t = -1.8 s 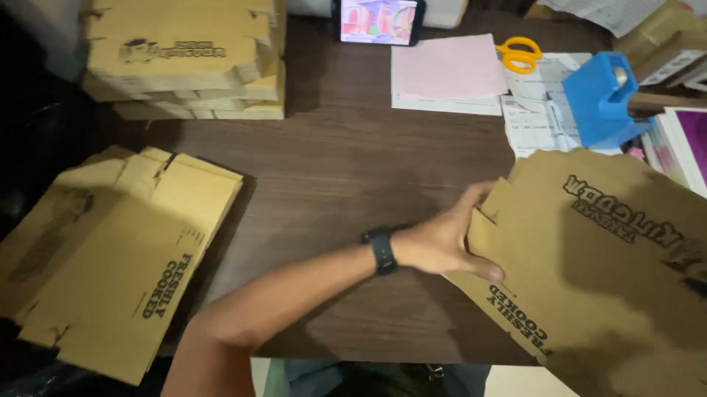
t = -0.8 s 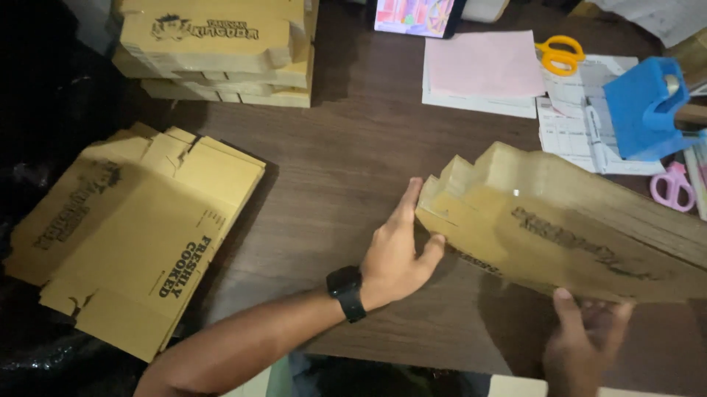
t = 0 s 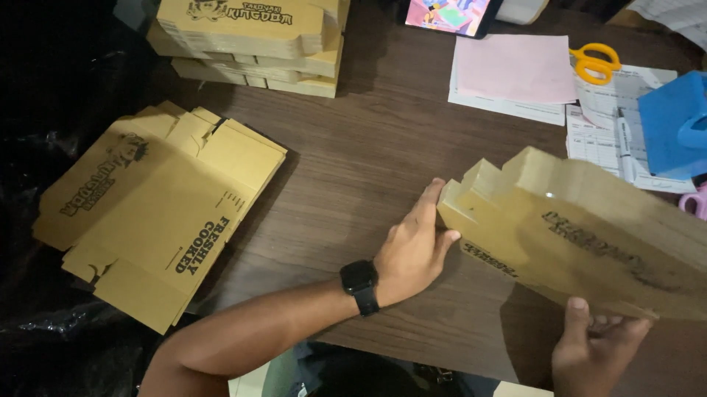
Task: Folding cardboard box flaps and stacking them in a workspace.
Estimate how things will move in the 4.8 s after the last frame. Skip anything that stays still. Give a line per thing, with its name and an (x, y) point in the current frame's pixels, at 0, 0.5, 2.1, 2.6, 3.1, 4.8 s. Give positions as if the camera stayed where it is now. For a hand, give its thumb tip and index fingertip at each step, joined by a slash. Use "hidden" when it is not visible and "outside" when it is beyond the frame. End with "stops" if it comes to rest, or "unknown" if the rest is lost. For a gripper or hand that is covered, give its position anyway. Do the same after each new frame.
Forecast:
bundle of flat brown printed cardboard box blanks: (574, 237) (570, 240) (418, 10) outside outside outside
bundle of flat brown printed cardboard box blanks: (158, 213) (158, 213) (158, 213) (158, 213) (158, 213) (199, 264)
left hand: (457, 232)/(438, 181) (457, 229)/(445, 186) (290, 28)/(266, 12) unknown
right hand: (582, 301)/(621, 291) (584, 301)/(637, 286) (520, 60)/(596, 2) outside outside (231, 203)/(222, 164)

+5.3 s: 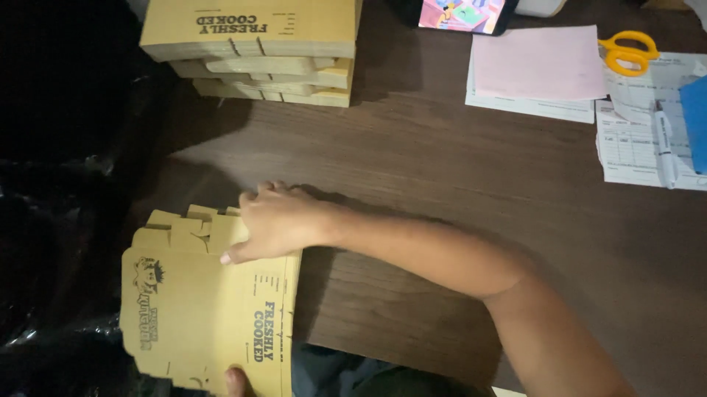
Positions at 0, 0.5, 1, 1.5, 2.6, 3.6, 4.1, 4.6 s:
bundle of flat brown printed cardboard box blanks: (212, 303) (177, 305) (247, 255) (256, 276) (267, 264) (244, 267) (293, 368) outside
right hand: (223, 260)/(249, 215) (265, 261)/(258, 204) (340, 232)/(344, 186) (359, 231)/(370, 170) (350, 237)/(366, 182) (336, 231)/(340, 156) (398, 394)/(362, 329) outside/(397, 396)

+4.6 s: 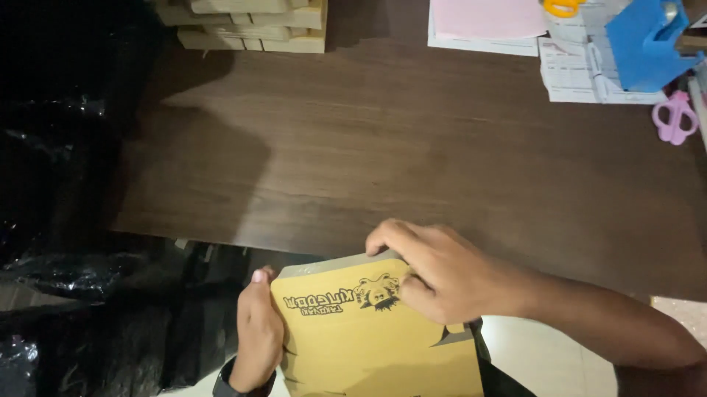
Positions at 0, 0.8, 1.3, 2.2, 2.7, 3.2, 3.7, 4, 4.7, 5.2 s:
bundle of flat brown printed cardboard box blanks: (376, 336) (396, 352) (381, 358) (392, 363) (386, 369) (385, 373) (389, 385) (390, 382) (386, 370) (382, 361)
left hand: (256, 271)/(280, 295) (308, 262)/(335, 275) (280, 278)/(287, 256) (345, 267)/(334, 291) (332, 273)/(315, 302) (322, 282)/(317, 302) (319, 311)/(304, 325) (315, 313)/(301, 329) (315, 272)/(302, 307) (314, 279)/(298, 311)
right hand: (407, 274)/(376, 255) (407, 311)/(393, 303) (390, 284)/(411, 290) (382, 304)/(402, 300) (385, 313)/(406, 304) (389, 326)/(411, 315) (397, 354)/(406, 326) (391, 350)/(370, 305) (385, 329)/(417, 311) (387, 316)/(414, 299)

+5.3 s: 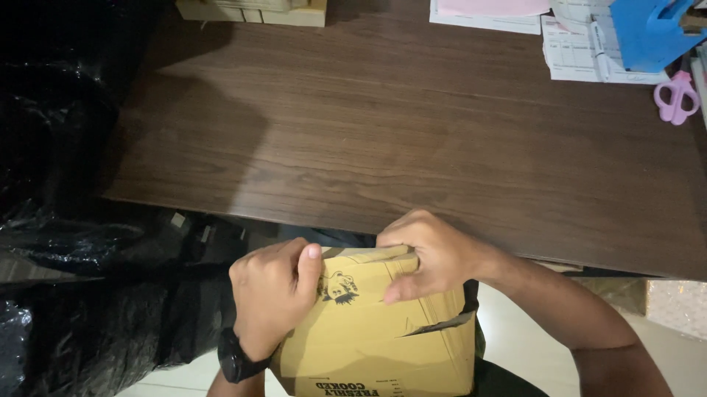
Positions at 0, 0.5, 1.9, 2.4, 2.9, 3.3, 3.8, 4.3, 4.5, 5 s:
bundle of flat brown printed cardboard box blanks: (376, 326) (376, 329) (375, 327) (373, 324) (374, 322) (372, 327) (379, 329) (378, 311) (366, 299) (360, 273)
left hand: (310, 247)/(296, 279) (308, 243)/(294, 276) (303, 258)/(297, 281) (309, 244)/(292, 274) (309, 250)/(314, 235) (357, 236)/(346, 191) (353, 237)/(334, 270) (311, 237)/(292, 272) (296, 235)/(305, 265) (293, 223)/(307, 256)
right hand: (378, 293)/(407, 268) (375, 286)/(403, 272) (377, 295)/(404, 265) (376, 282)/(407, 264) (373, 276)/(404, 269) (366, 283)/(396, 272) (370, 282)/(409, 265) (399, 271)/(390, 251) (411, 262)/(397, 242) (405, 252)/(394, 237)

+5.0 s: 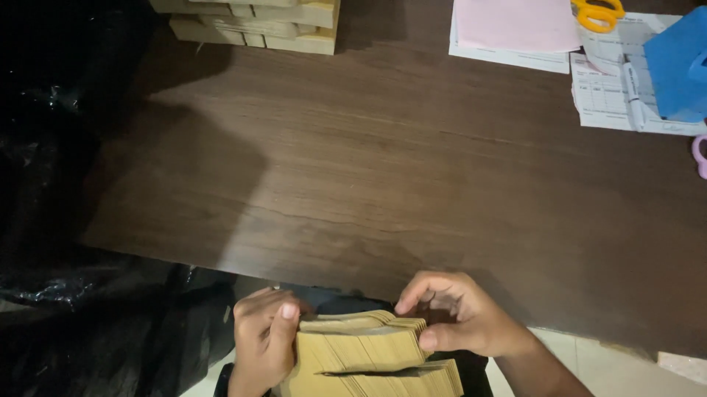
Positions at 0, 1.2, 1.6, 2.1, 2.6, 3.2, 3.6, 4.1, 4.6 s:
bundle of flat brown printed cardboard box blanks: (365, 362) (363, 347) (364, 349) (364, 349) (364, 349) (364, 351) (365, 352) (365, 361) outside
left hand: (288, 302)/(302, 331) (289, 294)/(311, 324) (288, 294)/(309, 321) (287, 292)/(312, 315) (288, 292)/(309, 319) (288, 293)/(311, 321) (288, 295)/(310, 323) (286, 301)/(308, 327) (277, 320)/(304, 337)
right hand: (418, 339)/(403, 313) (424, 336)/(407, 313) (431, 335)/(411, 314) (438, 326)/(416, 310) (453, 308)/(426, 308) (444, 302)/(422, 302) (450, 278)/(426, 289) (467, 312)/(441, 318) (448, 391)/(391, 314)

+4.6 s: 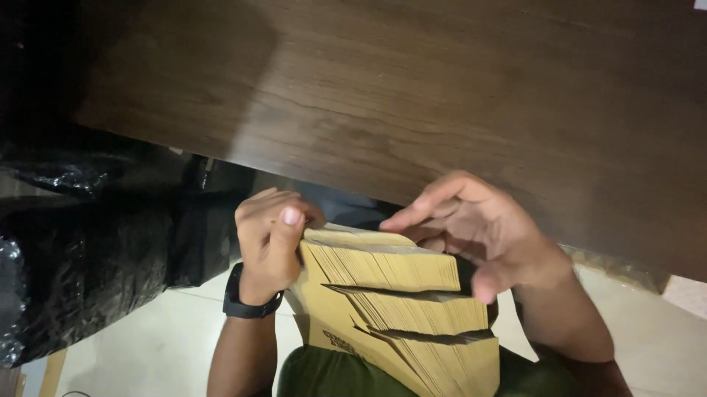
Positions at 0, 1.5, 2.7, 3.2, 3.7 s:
right hand: (481, 290)/(422, 210) (448, 289)/(464, 253) (443, 292)/(449, 248) (457, 285)/(442, 256) (441, 291)/(444, 251)

